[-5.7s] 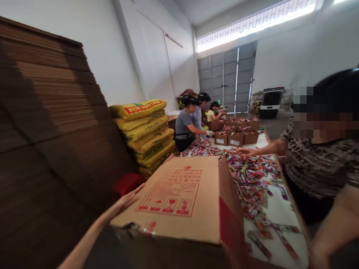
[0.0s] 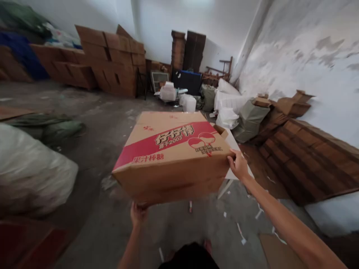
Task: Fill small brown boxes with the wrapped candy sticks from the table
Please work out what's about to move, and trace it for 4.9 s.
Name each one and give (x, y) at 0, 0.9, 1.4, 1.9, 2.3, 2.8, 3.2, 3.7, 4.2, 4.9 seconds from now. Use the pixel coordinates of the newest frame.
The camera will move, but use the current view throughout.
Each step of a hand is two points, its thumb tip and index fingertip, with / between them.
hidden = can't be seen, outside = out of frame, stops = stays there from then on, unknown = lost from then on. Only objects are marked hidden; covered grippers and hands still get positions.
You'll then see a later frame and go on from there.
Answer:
large cardboard carton with red print: (174, 157) (199, 139) (202, 136) (204, 136) (203, 137) (204, 137) (204, 135) (204, 136) (204, 137) (203, 140)
black pen-shaped cutter: hidden (232, 159) (229, 161) (230, 161) (228, 158) (224, 155) (219, 158) (222, 156) (212, 161) (195, 172)
left hand: (139, 197)/(144, 201) (209, 151)/(202, 134) (211, 145)/(203, 130) (213, 145)/(204, 130) (212, 145)/(203, 130) (212, 145)/(203, 130) (212, 144)/(203, 129) (213, 142)/(204, 128) (213, 140)/(205, 127) (215, 142)/(209, 127)
right hand: (228, 155)/(229, 149) (234, 161)/(233, 160) (232, 158)/(228, 160) (234, 156)/(226, 158) (231, 157)/(227, 162) (228, 155)/(223, 158) (223, 161)/(221, 164) (224, 156)/(219, 160) unknown

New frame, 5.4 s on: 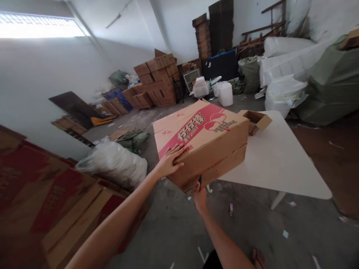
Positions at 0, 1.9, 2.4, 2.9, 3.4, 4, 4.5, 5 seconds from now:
large cardboard carton with red print: (199, 146) (199, 142) (202, 139) (201, 143) (201, 141) (203, 140) (204, 138) (199, 138)
black pen-shaped cutter: (200, 182) hidden (271, 160) (278, 167) stops
left hand: (183, 164)/(185, 147) (190, 157)/(189, 141) (206, 149)/(201, 131) (211, 144)/(202, 130) (211, 143)/(202, 130) (212, 142)/(201, 130) (213, 142)/(202, 130) (240, 132)/(221, 119)

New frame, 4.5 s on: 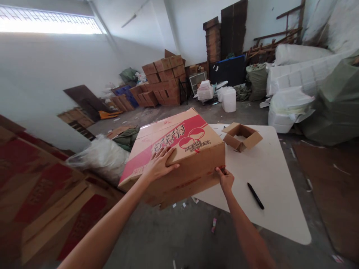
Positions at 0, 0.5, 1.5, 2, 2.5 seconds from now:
large cardboard carton with red print: (176, 157) (172, 156) (173, 156) (164, 164) (162, 178)
left hand: (179, 165)/(174, 148) (210, 157)/(195, 139) (207, 153)/(195, 136) (188, 138)/(175, 131) (170, 130)/(168, 123)
right hand: (217, 168)/(221, 177) (211, 179)/(214, 182) (201, 184)/(200, 185) (195, 190)/(195, 194) (220, 216)/(208, 212)

